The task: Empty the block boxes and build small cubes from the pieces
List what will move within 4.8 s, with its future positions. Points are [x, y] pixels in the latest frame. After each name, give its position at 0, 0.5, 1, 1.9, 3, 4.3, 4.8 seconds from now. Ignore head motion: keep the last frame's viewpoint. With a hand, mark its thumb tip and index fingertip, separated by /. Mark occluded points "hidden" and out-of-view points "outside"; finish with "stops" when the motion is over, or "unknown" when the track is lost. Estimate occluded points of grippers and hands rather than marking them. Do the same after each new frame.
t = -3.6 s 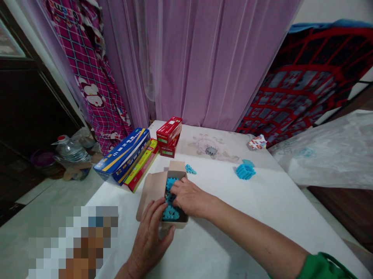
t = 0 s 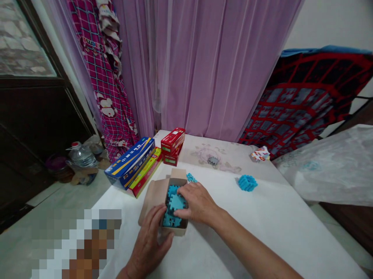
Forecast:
stack of blue square block pieces: [247, 181] [247, 181] [247, 181] [243, 180] [174, 188] stops
stack of blue square block pieces: [247, 187] [247, 187] [247, 187] [247, 187] [247, 187] hidden [176, 199]
right hand: [174, 215]/[178, 197] [190, 192]/[188, 194] [180, 206]/[174, 211] [245, 179]/[248, 175] [180, 189]/[176, 176] unknown

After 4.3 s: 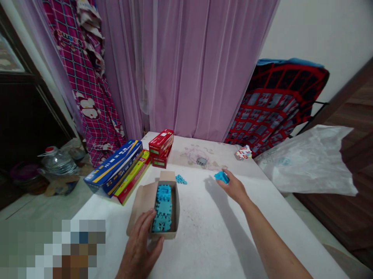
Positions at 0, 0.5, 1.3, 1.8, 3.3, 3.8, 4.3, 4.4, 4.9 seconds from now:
stack of blue square block pieces: hidden [164, 203] [160, 216] [159, 217] [158, 222] stops
blue triangular block piece: [181, 179] [181, 179] [181, 179] [181, 179] [187, 182] [167, 205] [165, 211] [163, 211] [162, 212]

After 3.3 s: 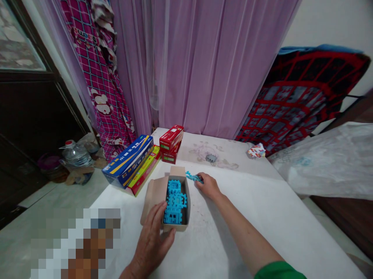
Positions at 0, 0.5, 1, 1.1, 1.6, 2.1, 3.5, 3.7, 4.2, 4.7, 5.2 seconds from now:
blue triangular block piece: [196, 178] [177, 200] [175, 204] [173, 205] [172, 206] [171, 201] [175, 204] [173, 204] [172, 206] [172, 206] [177, 202]
right hand: [198, 181]/[196, 177] [178, 203]/[182, 200] [176, 209]/[176, 205] [175, 209]/[176, 205] [173, 211]/[170, 203] [172, 205]/[171, 201] [178, 208]/[177, 206] [176, 206]/[177, 208] [177, 213]/[177, 212] [179, 214]/[177, 215] [198, 182]/[191, 182]

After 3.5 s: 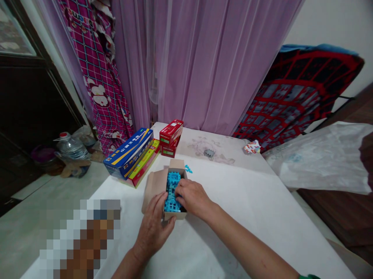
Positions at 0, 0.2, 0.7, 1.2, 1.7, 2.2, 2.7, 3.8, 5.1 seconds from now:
left hand: [169, 214]/[166, 194] [168, 214]/[166, 195] [169, 214]/[166, 195] [168, 213]/[166, 195] [167, 213]/[166, 195] [168, 213]/[166, 194] [169, 214]/[173, 205] [168, 214]/[172, 209] [168, 214]/[171, 210]
right hand: [177, 199]/[176, 197] [176, 197]/[176, 199] [176, 203]/[176, 202] [178, 204]/[176, 205] [196, 175]/[190, 175] [174, 200]/[176, 195] [176, 196]/[178, 199] [173, 194]/[171, 192] [180, 198]/[179, 195]

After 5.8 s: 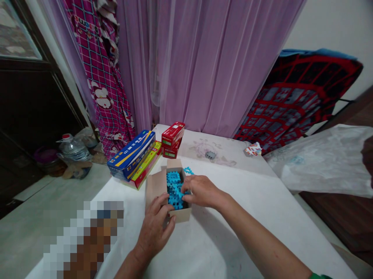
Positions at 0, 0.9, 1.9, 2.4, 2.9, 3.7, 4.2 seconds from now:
blue triangular block piece: [180, 192] [177, 189] [174, 191] [172, 189] [174, 193] [176, 182] [176, 178]
right hand: [184, 199]/[182, 197] [181, 193]/[182, 191] [179, 200]/[179, 196] [177, 202]/[177, 198] [179, 201]/[178, 199] [179, 181]/[180, 181] [180, 175]/[180, 175]

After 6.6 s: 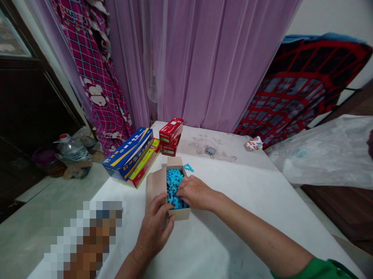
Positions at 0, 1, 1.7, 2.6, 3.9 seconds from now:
blue triangular block piece: [174, 179] [180, 184] [175, 191] [177, 188] hidden
blue triangular block piece: [189, 168] [189, 168] [189, 168] [188, 167] [175, 199]
left hand: [169, 215]/[173, 209] [169, 215]/[173, 208] [169, 215]/[172, 205] [168, 215]/[171, 206] [168, 214]/[170, 201]
right hand: [182, 198]/[180, 201] [181, 195]/[176, 179] [182, 198]/[179, 201] [190, 170]/[190, 168] [179, 197]/[183, 196]

